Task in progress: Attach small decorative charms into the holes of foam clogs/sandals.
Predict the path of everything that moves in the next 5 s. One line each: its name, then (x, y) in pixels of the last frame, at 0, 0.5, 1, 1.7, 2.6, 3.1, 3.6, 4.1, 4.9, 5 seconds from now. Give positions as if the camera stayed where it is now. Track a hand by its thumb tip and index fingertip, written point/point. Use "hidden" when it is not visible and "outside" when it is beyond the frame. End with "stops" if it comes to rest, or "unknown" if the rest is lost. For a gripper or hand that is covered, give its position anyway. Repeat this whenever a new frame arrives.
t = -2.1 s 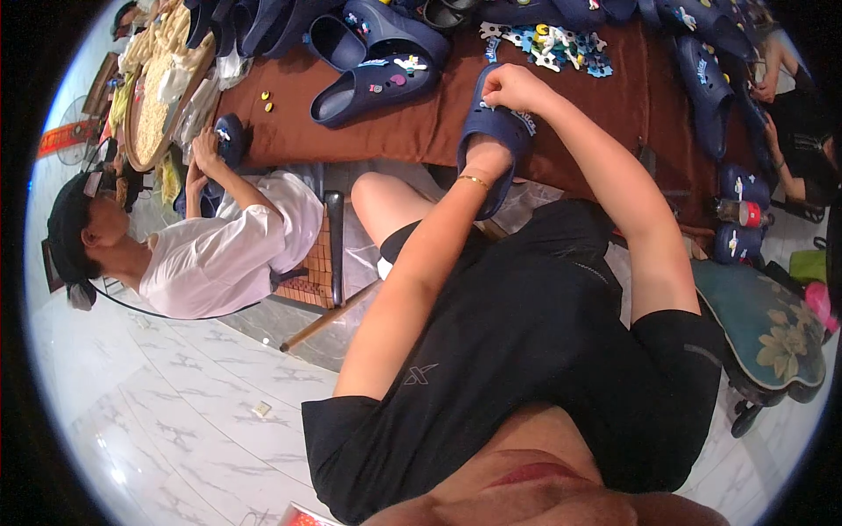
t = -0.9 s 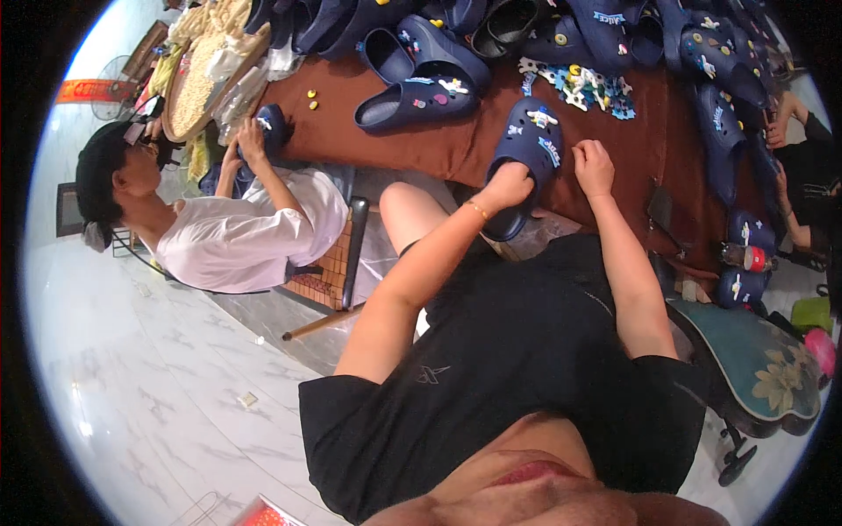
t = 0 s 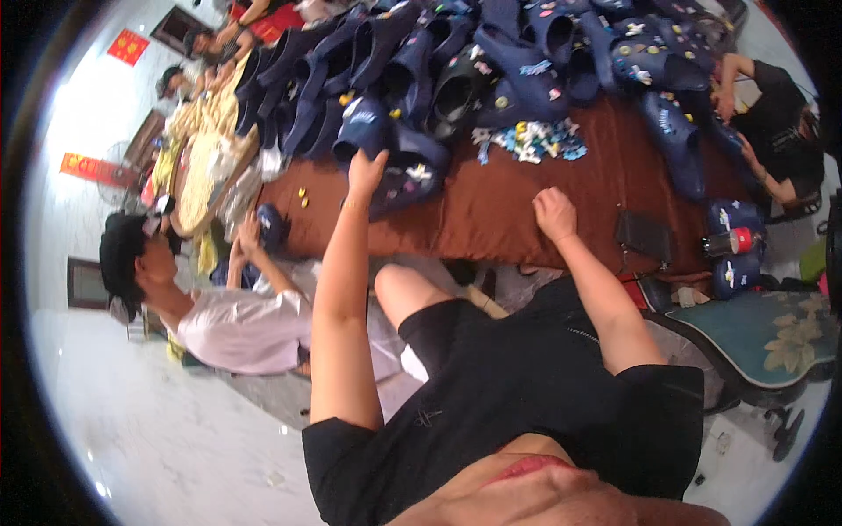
navy clog with logo and white charms: (363, 134) (353, 165) stops
navy clog with logo and yellow charm: (675, 142) (675, 142) (671, 134) (509, 212) (470, 243) (470, 243) (494, 216) (483, 211) (478, 213) (475, 215)
left hand: (370, 154)/(354, 155) (408, 191)/(393, 169) (446, 265)/(439, 243) (477, 229)/(463, 206) (488, 173)/(494, 154) (494, 213)/(503, 202) (513, 248)/(511, 223) (495, 234)/(496, 228) stops
right hand: (530, 200)/(536, 201) (550, 182)/(553, 181) (663, 154)/(674, 149) (515, 249)/(517, 228) (467, 277)/(455, 253) (517, 231)/(510, 218) (526, 163)/(530, 151) (531, 159)/(534, 152) (494, 172)/(496, 167) (489, 178)/(490, 172)

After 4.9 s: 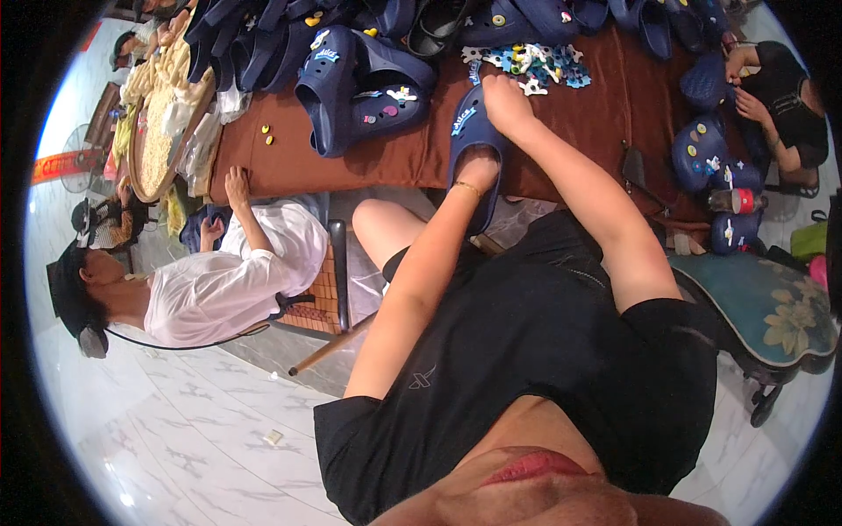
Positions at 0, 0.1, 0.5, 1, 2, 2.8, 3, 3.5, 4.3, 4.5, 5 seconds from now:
navy clog with logo and yellow charm: (476, 139) (473, 141) (487, 137) (482, 138) (479, 140) (482, 138) (490, 134) (480, 143) (337, 2) (333, 13) (336, 17)
left hand: (491, 162)/(489, 157) (492, 163)/(490, 158) (499, 162)/(496, 156) (494, 160)/(491, 157) (491, 161)/(489, 160) (493, 163)/(491, 163) (496, 163)/(492, 163) (505, 177)/(498, 163) (347, 49)/(310, 26) (335, 60)/(300, 34) (332, 80)/(302, 53)
right hand: (491, 95)/(493, 90) (485, 101)/(487, 96) (533, 69)/(535, 66) (505, 117)/(502, 107) (512, 97)/(506, 88) (507, 92)/(501, 75) (506, 92)/(506, 73) (538, 136)/(534, 140) (532, 141)/(528, 143) (571, 123)/(568, 121) (680, 152)/(704, 180)

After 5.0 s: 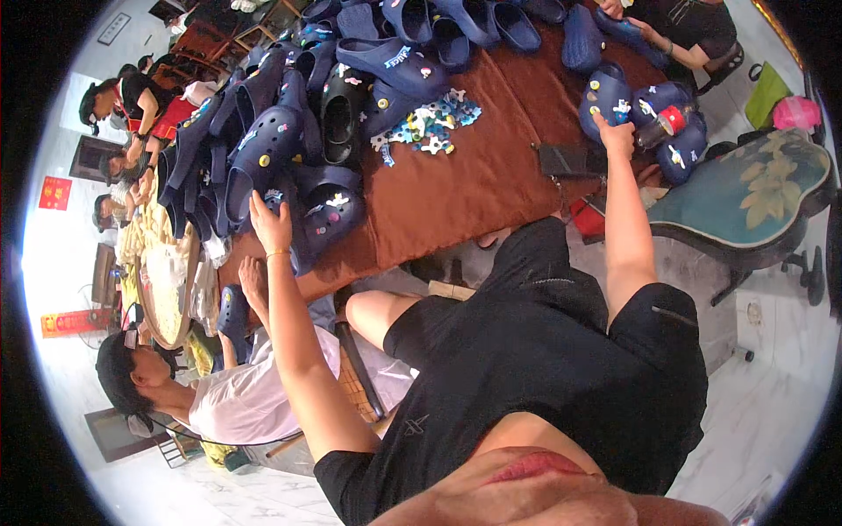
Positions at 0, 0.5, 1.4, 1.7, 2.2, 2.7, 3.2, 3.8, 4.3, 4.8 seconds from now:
navy clog with white and round charms: (605, 103) (603, 98) (449, 216) (438, 208) (431, 205) stops
left hand: (284, 204)/(253, 190) (310, 210)/(287, 190) (437, 239)/(436, 230) (449, 234)/(444, 227) (455, 202)/(438, 187) (451, 200)/(440, 190) (453, 196)/(441, 181) (455, 208)/(442, 191) (452, 208)/(440, 195) (453, 212)/(445, 202)
right hand: (597, 118)/(634, 129) (600, 110)/(596, 112) (445, 164)/(436, 154) (432, 156)/(425, 151) (426, 164)/(425, 160) (435, 156)/(427, 152) (426, 181)/(416, 179) (446, 171)/(444, 161) (457, 167)/(457, 163) (447, 186)/(455, 178)

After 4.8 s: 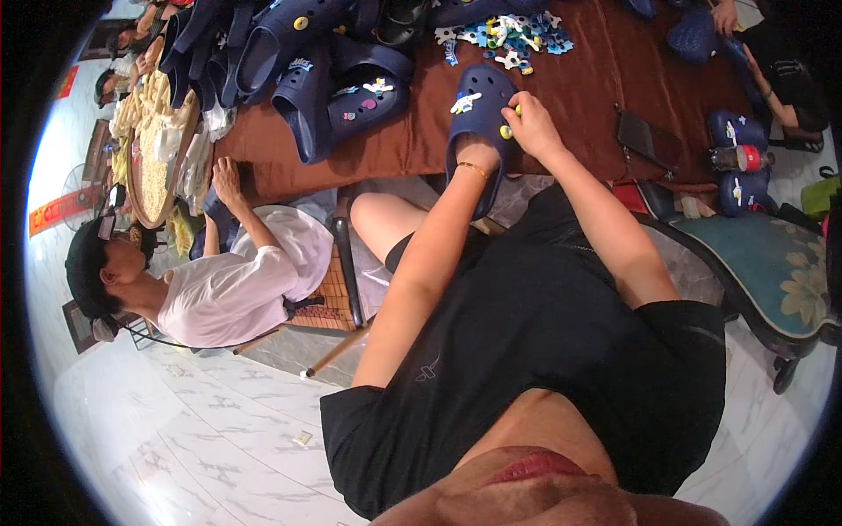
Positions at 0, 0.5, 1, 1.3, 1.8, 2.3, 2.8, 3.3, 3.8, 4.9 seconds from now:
navy clog with white and round charms: (479, 126) (485, 126) (482, 129) (485, 128) (484, 127) (486, 127) (488, 126) (484, 128) (486, 128) (471, 78)
brown oval charm: (509, 112) hidden hidden hidden hidden hidden hidden (489, 81) hidden (453, 17)
left hand: (499, 139)/(491, 126) (491, 148)/(485, 146) (497, 138)/(490, 124) (494, 146)/(487, 141) (498, 145)/(491, 129) (495, 146)/(487, 140) (497, 145)/(491, 139) (497, 139)/(489, 121) (500, 149)/(493, 141) (470, 148)/(442, 124)
right hand: (507, 111)/(517, 106) (554, 52)/(546, 54) (530, 49)/(530, 41) (515, 70)/(512, 56) (526, 52)/(520, 52) (553, 62)/(551, 54) (551, 74)/(552, 65) (493, 77)/(498, 76) (487, 82)/(505, 75) (499, 150)/(501, 132)

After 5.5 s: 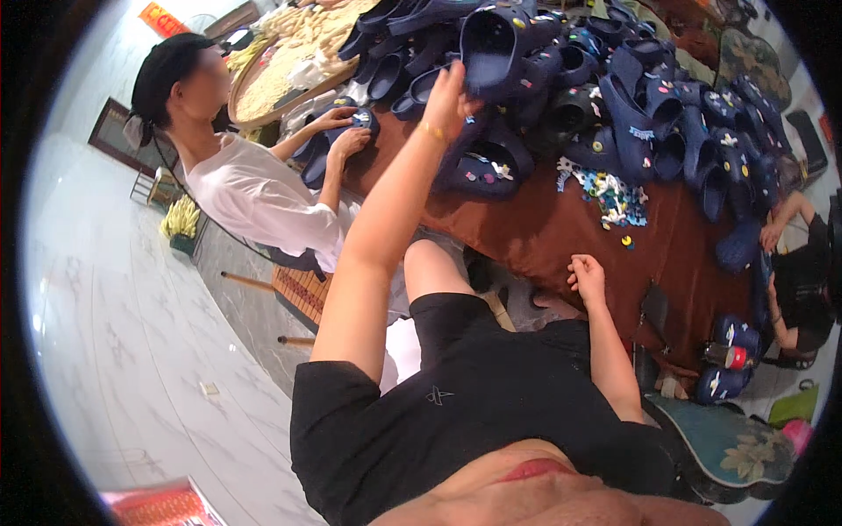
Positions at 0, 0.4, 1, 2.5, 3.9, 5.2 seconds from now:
navy clog with blue and white charms: hidden hidden hidden (664, 179) (547, 235) (542, 236)
left hand: (458, 73)/(469, 80) (461, 76)/(445, 71) (528, 238)/(527, 221) (539, 246)/(535, 223) (540, 255)/(536, 256) (547, 258)/(542, 260)
right hand: (575, 260)/(571, 259) (573, 262)/(569, 259) (625, 236)/(621, 236) (650, 253)/(651, 242) (621, 242)/(624, 232) (570, 205)/(566, 200)

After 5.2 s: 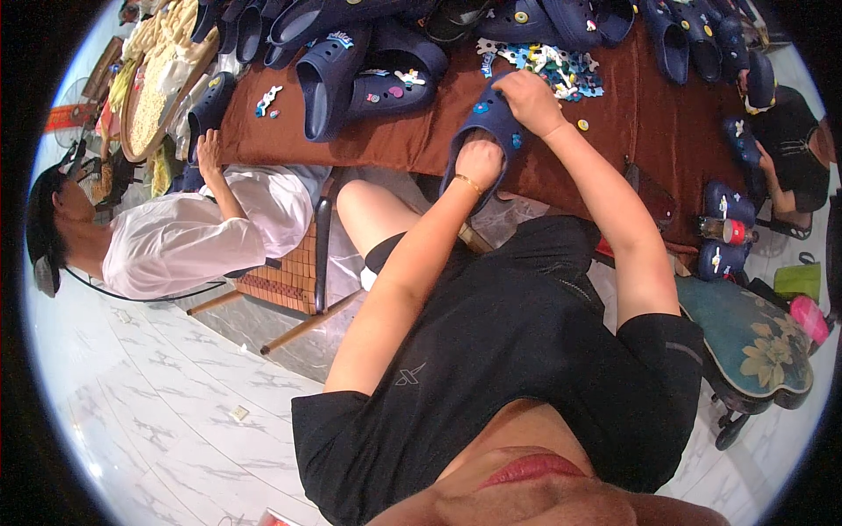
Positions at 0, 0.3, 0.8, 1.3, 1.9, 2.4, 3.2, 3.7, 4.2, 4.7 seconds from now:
round yellow charm: (583, 125) (583, 125) (583, 125) (583, 125) (583, 125) (583, 125) (583, 125) (581, 123) (505, 92) (493, 89)
right hand: (506, 93)/(499, 88) (505, 107)/(502, 105) (495, 95)/(475, 74) (496, 87)/(502, 66) (493, 89)/(491, 68) (517, 87)/(518, 82) (521, 127)/(532, 127) (582, 127)/(590, 120) (508, 94)/(505, 85) (497, 92)/(495, 86)

